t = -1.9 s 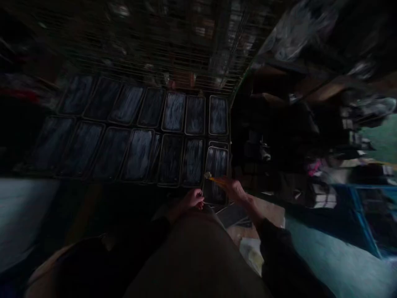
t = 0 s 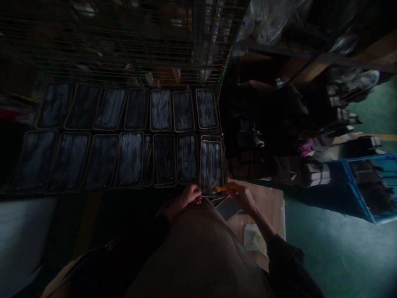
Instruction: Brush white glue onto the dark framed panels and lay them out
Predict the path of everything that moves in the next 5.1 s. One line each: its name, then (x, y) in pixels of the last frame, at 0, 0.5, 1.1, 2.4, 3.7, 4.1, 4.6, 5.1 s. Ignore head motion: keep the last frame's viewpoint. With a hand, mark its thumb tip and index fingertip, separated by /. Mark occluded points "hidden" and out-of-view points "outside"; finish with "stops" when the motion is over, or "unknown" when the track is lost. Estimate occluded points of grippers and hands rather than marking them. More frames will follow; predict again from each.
yellow-handled glue brush: (221, 189) (219, 151) (216, 188) (233, 188) (251, 166) (223, 151) (209, 148) (236, 160)
left hand: (204, 193)/(200, 193) (201, 192)/(200, 192) (202, 193)/(201, 193) (207, 192)/(206, 192) (196, 185)/(195, 179) (195, 187)/(194, 185) stops
right hand: (228, 188)/(225, 186) (227, 147)/(224, 147) (224, 188)/(220, 187) (241, 189)/(237, 186) (242, 175)/(238, 168) (224, 159)/(221, 153) (210, 156)/(206, 150) (232, 170)/(231, 162)

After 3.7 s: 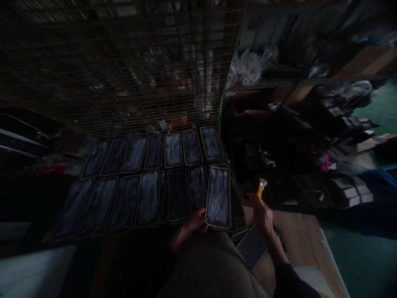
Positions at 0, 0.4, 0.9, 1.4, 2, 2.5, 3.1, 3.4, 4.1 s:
yellow-handled glue brush: (260, 191) (230, 179) (217, 178) (244, 187) (247, 195) (247, 195) (247, 195) (247, 195) (264, 208)
dark framed panel: (219, 197) (218, 197) (218, 198) (218, 197) (213, 188) (170, 196) (170, 196) (171, 194) (173, 192)
left hand: (210, 218)/(208, 211) (209, 221)/(208, 218) (207, 220)/(208, 217) (209, 218)/(208, 216) (199, 201)/(201, 193) (161, 216)/(162, 209) (163, 223)/(161, 217) (162, 218)/(159, 212) (204, 215)/(203, 215)
right hand: (253, 202)/(248, 194) (232, 187)/(228, 181) (219, 185)/(214, 181) (242, 197)/(240, 190) (239, 210)/(237, 201) (236, 207)/(238, 201) (235, 207)/(238, 201) (236, 207)/(238, 201) (254, 219)/(254, 212)

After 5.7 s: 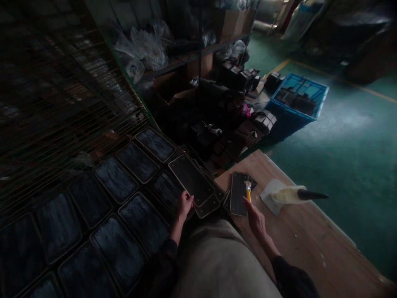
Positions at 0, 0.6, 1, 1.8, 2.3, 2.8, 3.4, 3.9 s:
yellow-handled glue brush: (249, 194) (288, 201) (283, 199) (290, 203) (288, 208) (292, 210) (243, 176) (188, 161)
left hand: (193, 195)/(190, 196) (199, 201)/(190, 202) (197, 200)/(189, 201) (198, 199)/(189, 200) (201, 199)/(193, 200) (204, 200)/(198, 197) (199, 202)/(194, 200) (200, 205)/(195, 211)
right hand: (246, 208)/(242, 198) (292, 204)/(289, 203) (284, 200)/(282, 199) (293, 204)/(290, 204) (297, 211)/(295, 213) (295, 204)/(293, 206) (255, 178)/(251, 176) (192, 163)/(188, 162)

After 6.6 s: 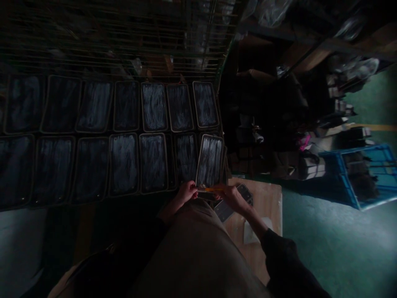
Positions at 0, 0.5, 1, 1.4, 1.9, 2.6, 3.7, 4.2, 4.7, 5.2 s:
yellow-handled glue brush: (210, 190) (211, 171) (226, 167) (223, 149) (219, 148) (226, 170) (244, 181) (236, 167) (226, 159) (225, 197)
dark framed panel: (210, 163) (210, 163) (210, 165) (210, 164) (211, 165) (212, 164) (183, 158) stops
left hand: (198, 188)/(196, 188) (198, 188)/(196, 188) (199, 188)/(196, 188) (199, 188)/(197, 188) (198, 188)/(197, 188) (201, 189)/(198, 189) (178, 184)/(173, 180) (177, 191)/(175, 193) (204, 193)/(201, 197) (202, 194)/(201, 198)
right hand: (217, 191)/(211, 189) (217, 177)/(213, 173) (234, 171)/(231, 168) (225, 156)/(221, 151) (222, 155)/(218, 151) (232, 180)/(228, 176) (237, 189)/(234, 184) (241, 180)/(237, 172) (226, 164)/(224, 159) (228, 201)/(222, 198)

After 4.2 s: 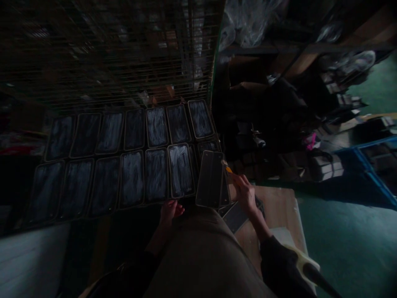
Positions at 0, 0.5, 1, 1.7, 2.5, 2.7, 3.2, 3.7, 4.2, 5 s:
yellow-handled glue brush: (228, 170) (221, 164) (222, 201) (215, 158) (208, 177) (205, 197) (215, 175) (214, 167) (218, 156) (223, 182)
left hand: (179, 200)/(177, 202) (204, 200)/(202, 205) (203, 201)/(202, 205) (203, 201)/(201, 206) (202, 203)/(201, 206) (202, 204)/(201, 206) (202, 205)/(200, 208) stops
right hand: (235, 182)/(230, 175) (221, 169)/(219, 165) (225, 205)/(219, 202) (216, 160)/(214, 157) (211, 181)/(208, 178) (212, 199)/(208, 197) (221, 172)/(220, 173) (218, 168)/(216, 167) (222, 161)/(220, 158) (230, 190)/(227, 187)

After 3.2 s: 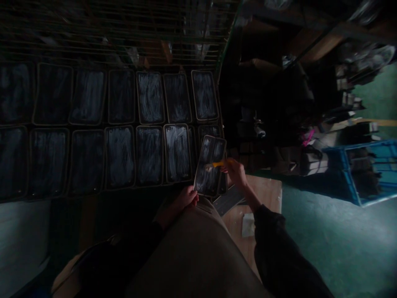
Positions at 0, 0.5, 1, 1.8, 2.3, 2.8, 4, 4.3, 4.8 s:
yellow-handled glue brush: (218, 165) (218, 156) (223, 143) (227, 174) (219, 198) (228, 189) (212, 187) (217, 157) (263, 165)
right hand: (225, 162)/(223, 162) (223, 158)/(219, 156) (227, 150)/(224, 147) (234, 183)/(230, 178) (231, 199)/(227, 199) (235, 189)/(232, 189) (220, 184)/(217, 185) (227, 156)/(224, 157) (258, 165)/(254, 167)

